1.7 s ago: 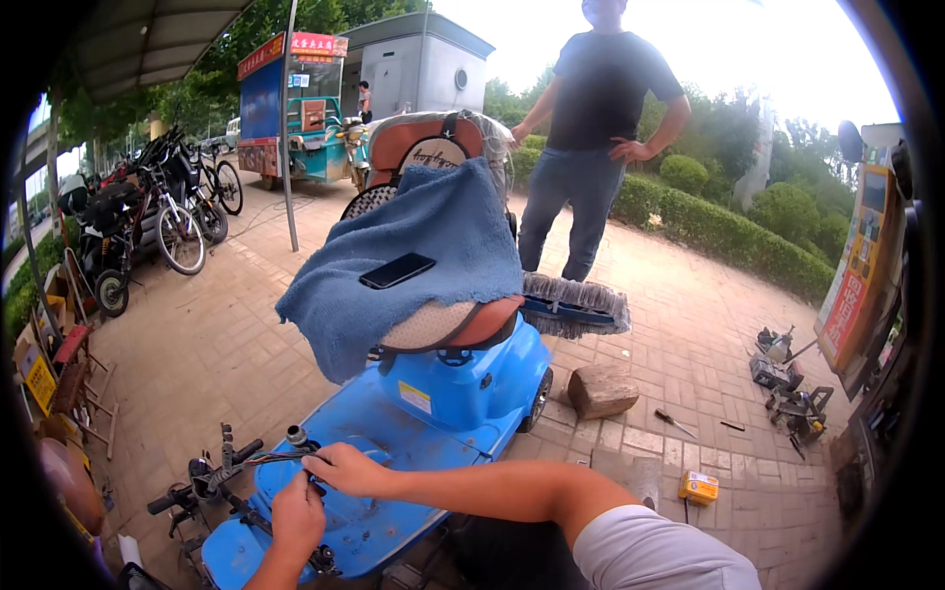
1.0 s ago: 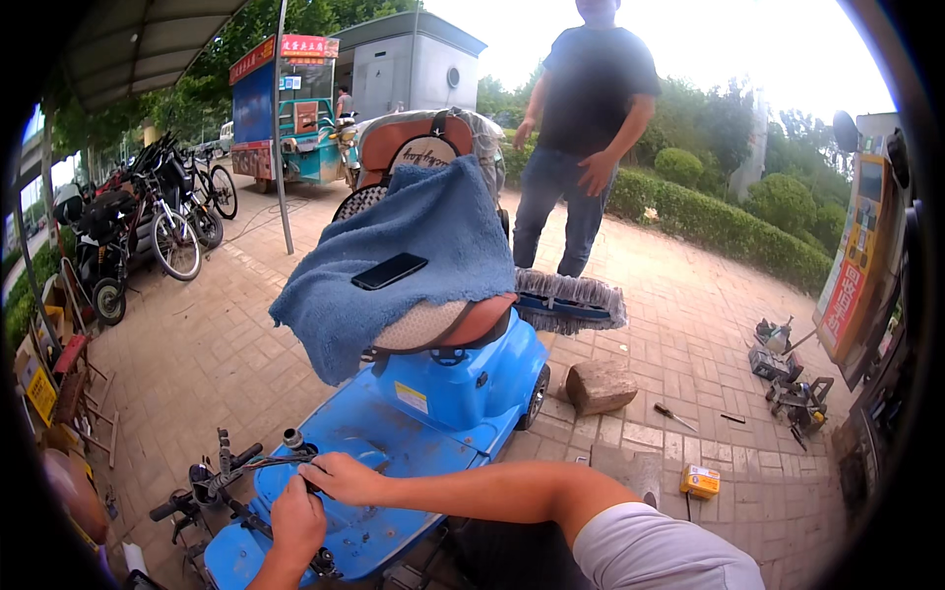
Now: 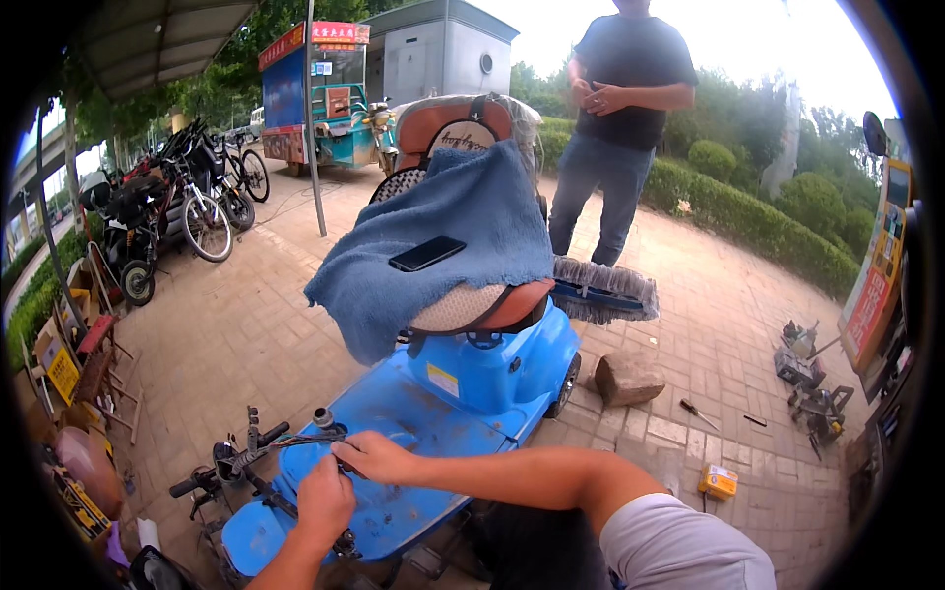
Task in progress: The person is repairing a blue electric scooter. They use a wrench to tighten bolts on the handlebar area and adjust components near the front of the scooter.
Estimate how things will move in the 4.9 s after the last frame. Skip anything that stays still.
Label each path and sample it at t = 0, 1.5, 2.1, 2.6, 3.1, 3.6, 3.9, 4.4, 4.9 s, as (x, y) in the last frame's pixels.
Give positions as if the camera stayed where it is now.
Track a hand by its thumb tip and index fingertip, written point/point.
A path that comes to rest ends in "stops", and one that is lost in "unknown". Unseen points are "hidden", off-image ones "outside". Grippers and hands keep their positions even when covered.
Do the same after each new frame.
small thin metal wrench: (341, 465) (352, 463) (351, 474) (407, 464) (380, 470) (373, 480) (378, 478) (369, 475) (369, 475)
left hand: (341, 475)/(336, 469) (361, 472)/(352, 464) (356, 486)/(349, 472) (406, 475)/(402, 468) (375, 474)/(379, 475) (378, 495)/(373, 477) (386, 487)/(384, 478) (382, 480)/(377, 492) (384, 478)/(375, 497)
right hand: (332, 444)/(351, 465) (761, 73)/(728, 78) (669, 99)/(678, 76) unknown

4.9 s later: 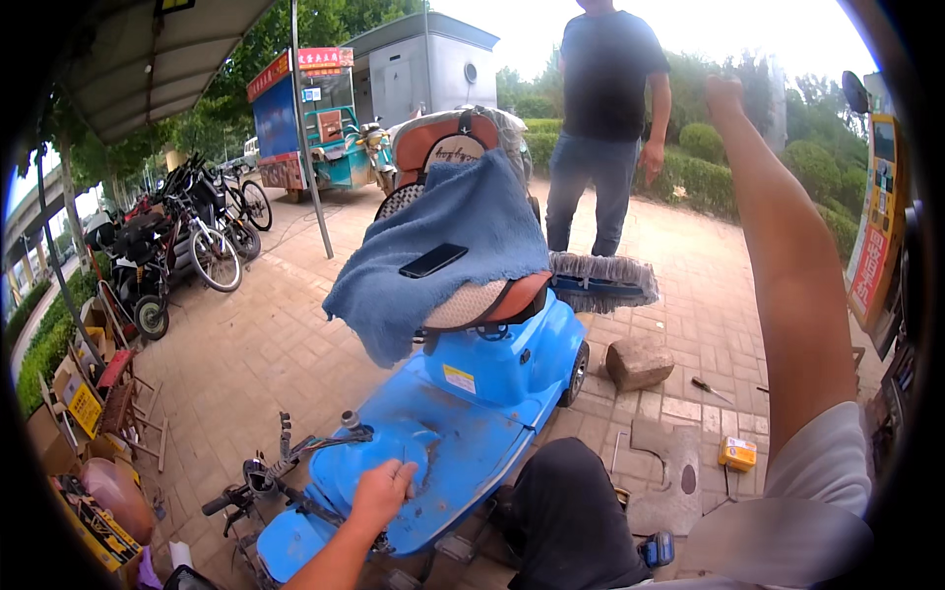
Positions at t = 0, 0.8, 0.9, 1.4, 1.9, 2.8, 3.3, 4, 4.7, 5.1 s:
small thin metal wrench: (400, 466) (400, 460) (402, 462) (394, 462) (390, 467) (363, 470) (379, 470) (378, 462) stops
left hand: (414, 467)/(407, 487) (415, 462)/(407, 484) (416, 463)/(408, 484) (406, 466)/(398, 486) (401, 469)/(394, 487) (375, 468)/(374, 479) (369, 458)/(391, 470) (377, 473)/(386, 474) (380, 470)/(389, 470) (384, 469)/(393, 471)
right hand: (710, 80)/(716, 83) (832, 150)/(850, 162) (835, 155)/(850, 167) (499, 35)/(472, 50) outside (364, 454)/(368, 454) (374, 449)/(375, 455) (374, 434)/(369, 442) (373, 434)/(377, 448) (375, 424)/(403, 455)

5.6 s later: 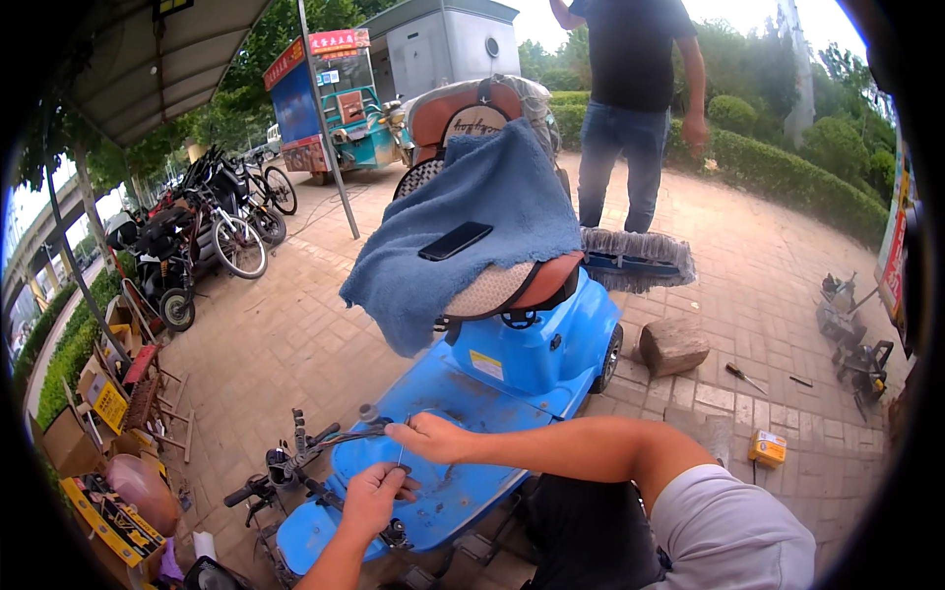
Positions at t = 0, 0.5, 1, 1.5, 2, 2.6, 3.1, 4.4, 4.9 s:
small thin metal wrench: (400, 462) (400, 464) (392, 448) (378, 461) (376, 468) (385, 465) (380, 454) (708, 507) (701, 482)
left hand: (400, 471)/(409, 473) (399, 471)/(409, 475) (391, 465)/(398, 467) (399, 459)/(396, 457) (387, 462)/(385, 457) (388, 458)/(400, 464) (383, 461)/(392, 465) (296, 479)/(289, 478) (305, 484)/(296, 484)
right hand: (389, 429)/(422, 446) (390, 430)/(420, 447) (397, 402)/(390, 427) (376, 447)/(372, 450) (376, 457)/(372, 455) (374, 449)/(378, 456) (376, 429)/(378, 444) (712, 508)/(713, 509) (703, 484)/(702, 486)

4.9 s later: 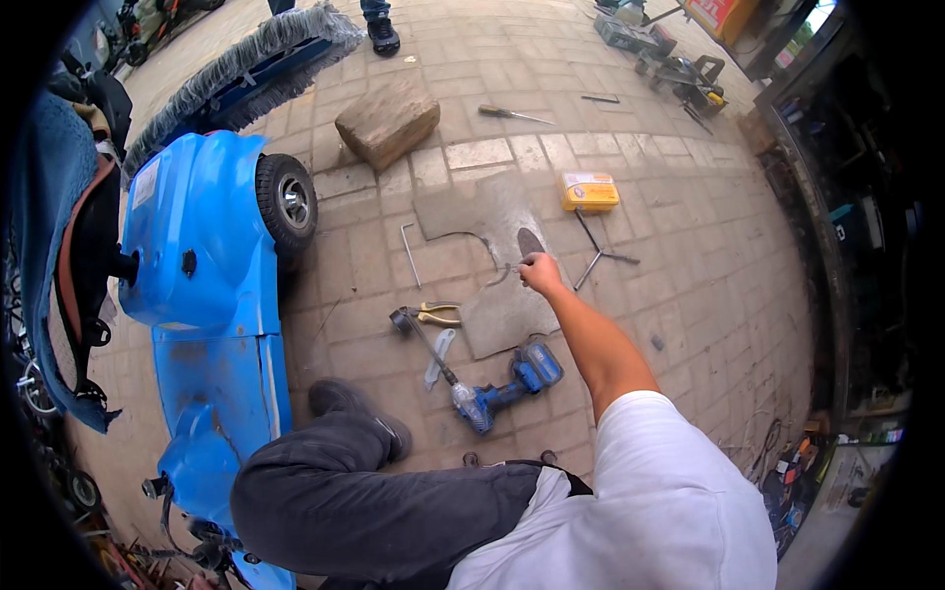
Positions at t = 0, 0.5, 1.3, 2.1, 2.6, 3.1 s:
small thin metal wrench: (518, 264) (514, 280) (498, 271) (473, 258) (493, 256) (495, 301)
gray notched scooter floor mat: (506, 248) (536, 253) stops
left hand: (201, 572)/(202, 570) outside/(215, 589) (208, 583)/(209, 580) (215, 586)/(221, 586) stops
right hand: (521, 266)/(522, 267) (522, 285)/(522, 278) (500, 269)/(505, 273) (476, 264)/(479, 263) (496, 258)/(498, 259) (501, 307)/(505, 308)

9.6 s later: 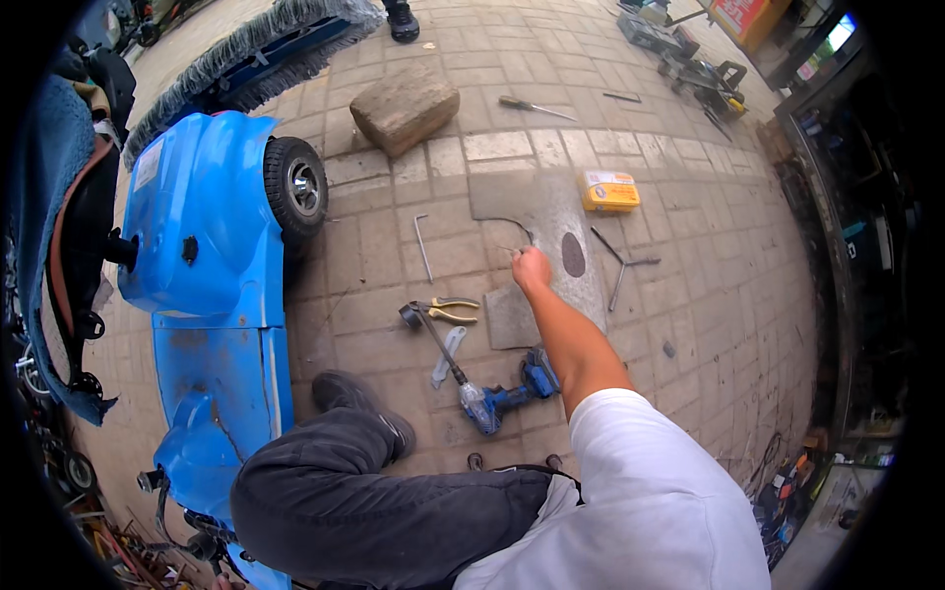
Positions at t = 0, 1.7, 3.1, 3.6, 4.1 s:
small thin metal wrench: (512, 251) (547, 308) (577, 254) (535, 275) (564, 293)
right hand: (515, 254)/(520, 257) (544, 309)/(548, 313) (578, 256)/(581, 261) (533, 276)/(538, 277) (559, 293)/(565, 297)

